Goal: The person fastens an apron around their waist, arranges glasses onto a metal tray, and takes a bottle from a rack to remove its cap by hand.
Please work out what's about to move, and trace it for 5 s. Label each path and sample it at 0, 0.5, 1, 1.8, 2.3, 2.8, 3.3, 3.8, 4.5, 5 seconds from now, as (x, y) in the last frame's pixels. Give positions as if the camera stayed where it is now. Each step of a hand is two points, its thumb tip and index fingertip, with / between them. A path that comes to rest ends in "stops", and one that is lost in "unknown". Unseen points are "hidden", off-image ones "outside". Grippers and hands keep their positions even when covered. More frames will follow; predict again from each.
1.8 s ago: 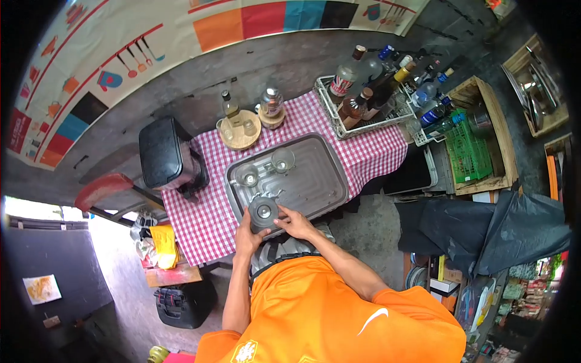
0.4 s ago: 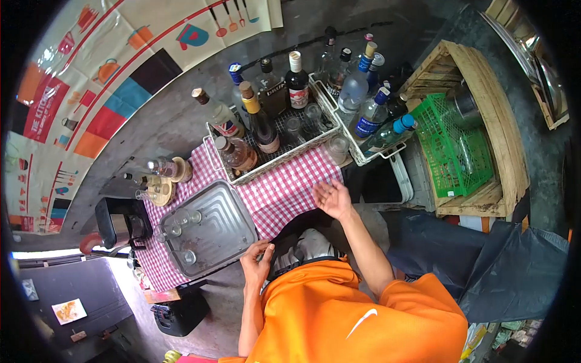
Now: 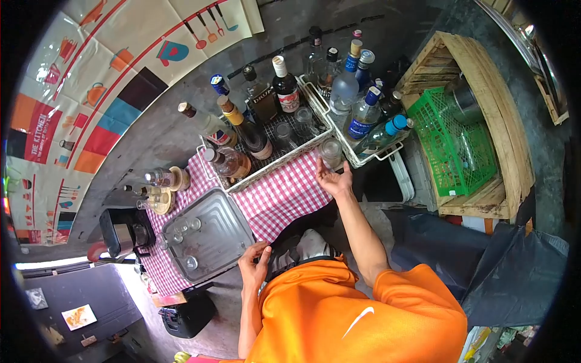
wide clear glass: (331, 153) (330, 153) (330, 160) (262, 235) (219, 265) (188, 277) (197, 261) (192, 260) stops
left hand: (267, 248)/(265, 245) (271, 244)/(268, 239) (272, 246)/(268, 241) (273, 259)/(254, 243) (234, 279)/(219, 264) (200, 288)/(190, 270) (182, 283)/(173, 271) (190, 279)/(176, 260) (192, 275)/(177, 255) (193, 275)/(177, 254)
right hand: (346, 161)/(321, 159) (345, 151)/(320, 152) (344, 157)/(319, 160) (269, 240)/(269, 218) (230, 278)/(227, 245) (201, 288)/(192, 255) (208, 270)/(200, 243) (204, 271)/(196, 243) (199, 270)/(193, 241) unknown

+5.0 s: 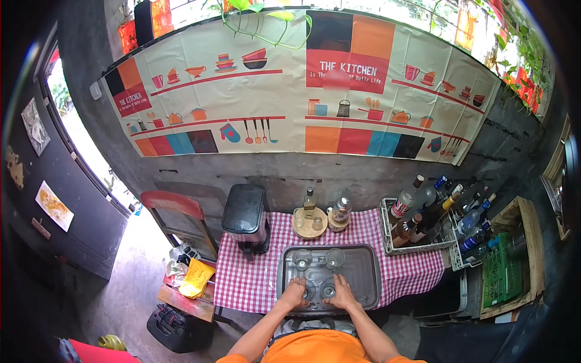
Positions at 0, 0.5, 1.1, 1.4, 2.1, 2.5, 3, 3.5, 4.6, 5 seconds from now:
left hand: (307, 304)/(303, 277) (306, 304)/(303, 278) (306, 304)/(302, 277) (306, 303)/(302, 277) (305, 304)/(302, 277) (306, 304)/(302, 277) (305, 304)/(302, 277) (313, 309)/(313, 294) outside/(383, 362) (388, 357)/(387, 352)

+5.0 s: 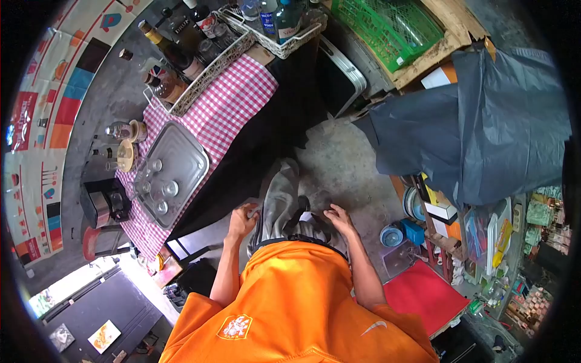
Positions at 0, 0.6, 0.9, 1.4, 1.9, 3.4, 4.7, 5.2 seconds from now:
left hand: (257, 214)/(256, 206) (253, 140)/(253, 136) (261, 153)/(258, 149) (273, 141)/(267, 139) (252, 134)/(248, 131) (254, 106)/(250, 104) (219, 114)/(218, 112) (221, 135)/(218, 133)
right hand: (324, 212)/(330, 204) (341, 155)/(347, 151) (344, 137)/(350, 133) (345, 105)/(348, 102) (338, 116)/(342, 114) (314, 86)/(317, 81) (221, 58)/(224, 46) (208, 56)/(205, 40)

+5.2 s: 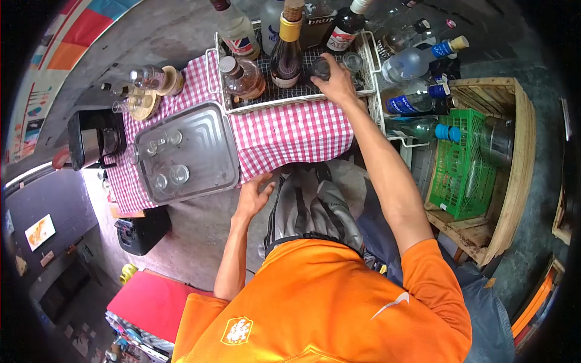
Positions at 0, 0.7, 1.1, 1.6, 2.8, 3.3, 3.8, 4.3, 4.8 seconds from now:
tall clear glass mug: (320, 69) (363, 129) (382, 196) (271, 280) (186, 231) (200, 167) (197, 137) (192, 129) (192, 128)
left hand: (273, 185)/(269, 175) (298, 225)/(290, 217) (294, 255)/(287, 248) (240, 307)/(233, 299) (171, 246)/(168, 237) (150, 219)/(145, 205) (152, 223)/(148, 213) (151, 218)/(148, 208) (151, 216)/(148, 206)
right hand: (315, 79)/(326, 55) (372, 147)/(388, 129) (396, 205)/(389, 204) (290, 297)/(273, 281) (186, 249)/(179, 216) (193, 182)/(199, 154) (192, 151)/(198, 125) (187, 143)/(193, 116) (187, 143)/(193, 115)

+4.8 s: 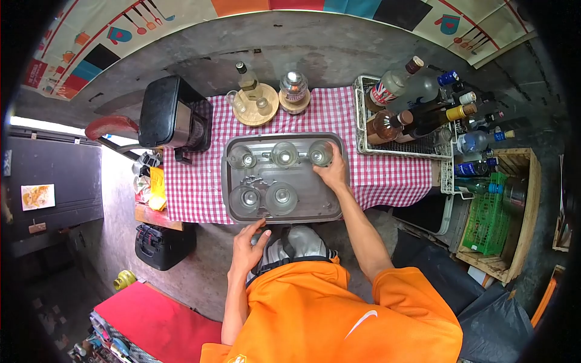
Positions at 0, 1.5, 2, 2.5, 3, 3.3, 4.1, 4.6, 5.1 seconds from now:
left hand: (267, 233)/(263, 220) (268, 240)/(263, 227) (274, 247)/(271, 236) (293, 255)/(291, 249) (292, 307)/(315, 263) (328, 333)/(327, 291) (347, 351)/(367, 310) (407, 264)/(404, 265) (413, 239)/(411, 240)
right hand: (315, 166)/(330, 141) (320, 164)/(335, 141) (326, 176)/(350, 152) (316, 231)/(317, 219) (319, 262)/(318, 228) (326, 271)/(303, 259) (375, 308)/(376, 277) (436, 223)/(422, 219) (446, 147)/(432, 144)

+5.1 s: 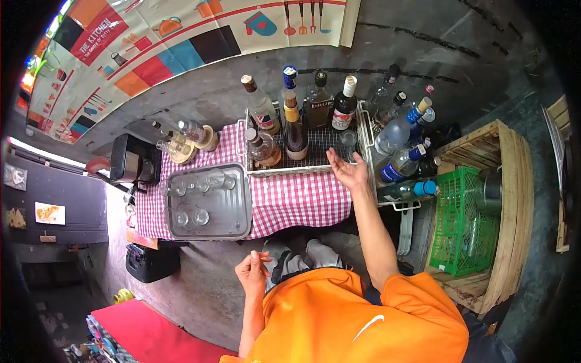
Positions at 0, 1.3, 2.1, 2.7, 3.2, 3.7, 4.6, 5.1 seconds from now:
tall clear glass mug: (347, 143) (335, 191) (231, 244) (191, 268) (187, 263) (219, 219) stops
left hand: (254, 252)/(267, 255) (293, 247)/(295, 242) (230, 263)/(223, 226) (171, 272)/(203, 259) (175, 263)/(189, 251) (184, 259)/(185, 249) (196, 259)/(195, 247) (197, 256)/(197, 245)
right hand: (354, 152)/(333, 153) (343, 202)/(332, 183) (241, 269)/(245, 237) (192, 281)/(203, 248) (188, 274)/(184, 246) (218, 231)/(218, 206) stops

